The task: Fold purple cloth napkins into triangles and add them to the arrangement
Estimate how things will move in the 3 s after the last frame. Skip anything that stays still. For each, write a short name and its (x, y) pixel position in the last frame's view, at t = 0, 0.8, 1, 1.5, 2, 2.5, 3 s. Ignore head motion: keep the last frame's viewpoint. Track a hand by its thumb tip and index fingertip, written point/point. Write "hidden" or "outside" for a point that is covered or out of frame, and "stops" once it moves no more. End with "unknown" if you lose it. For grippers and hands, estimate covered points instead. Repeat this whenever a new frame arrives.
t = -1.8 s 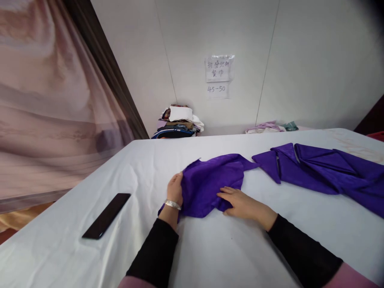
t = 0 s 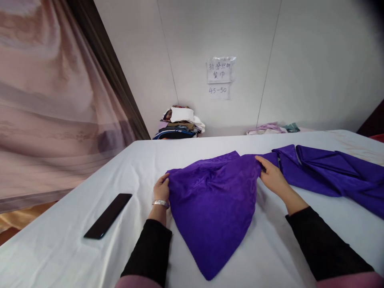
purple cloth napkin: (212, 205) (209, 202) (207, 197) (205, 193) (196, 180) stops
left hand: (168, 179)/(167, 174) (174, 179)/(171, 175) (180, 182)/(181, 180) (180, 179)/(179, 175) (171, 172)/(168, 171) (173, 170)/(167, 168) (166, 187)/(166, 181)
right hand: (259, 170)/(253, 157) (251, 173)/(252, 160) (248, 181)/(246, 174) (244, 180)/(244, 172) (234, 142)/(232, 132) (207, 216)/(204, 196) (237, 206)/(234, 209)

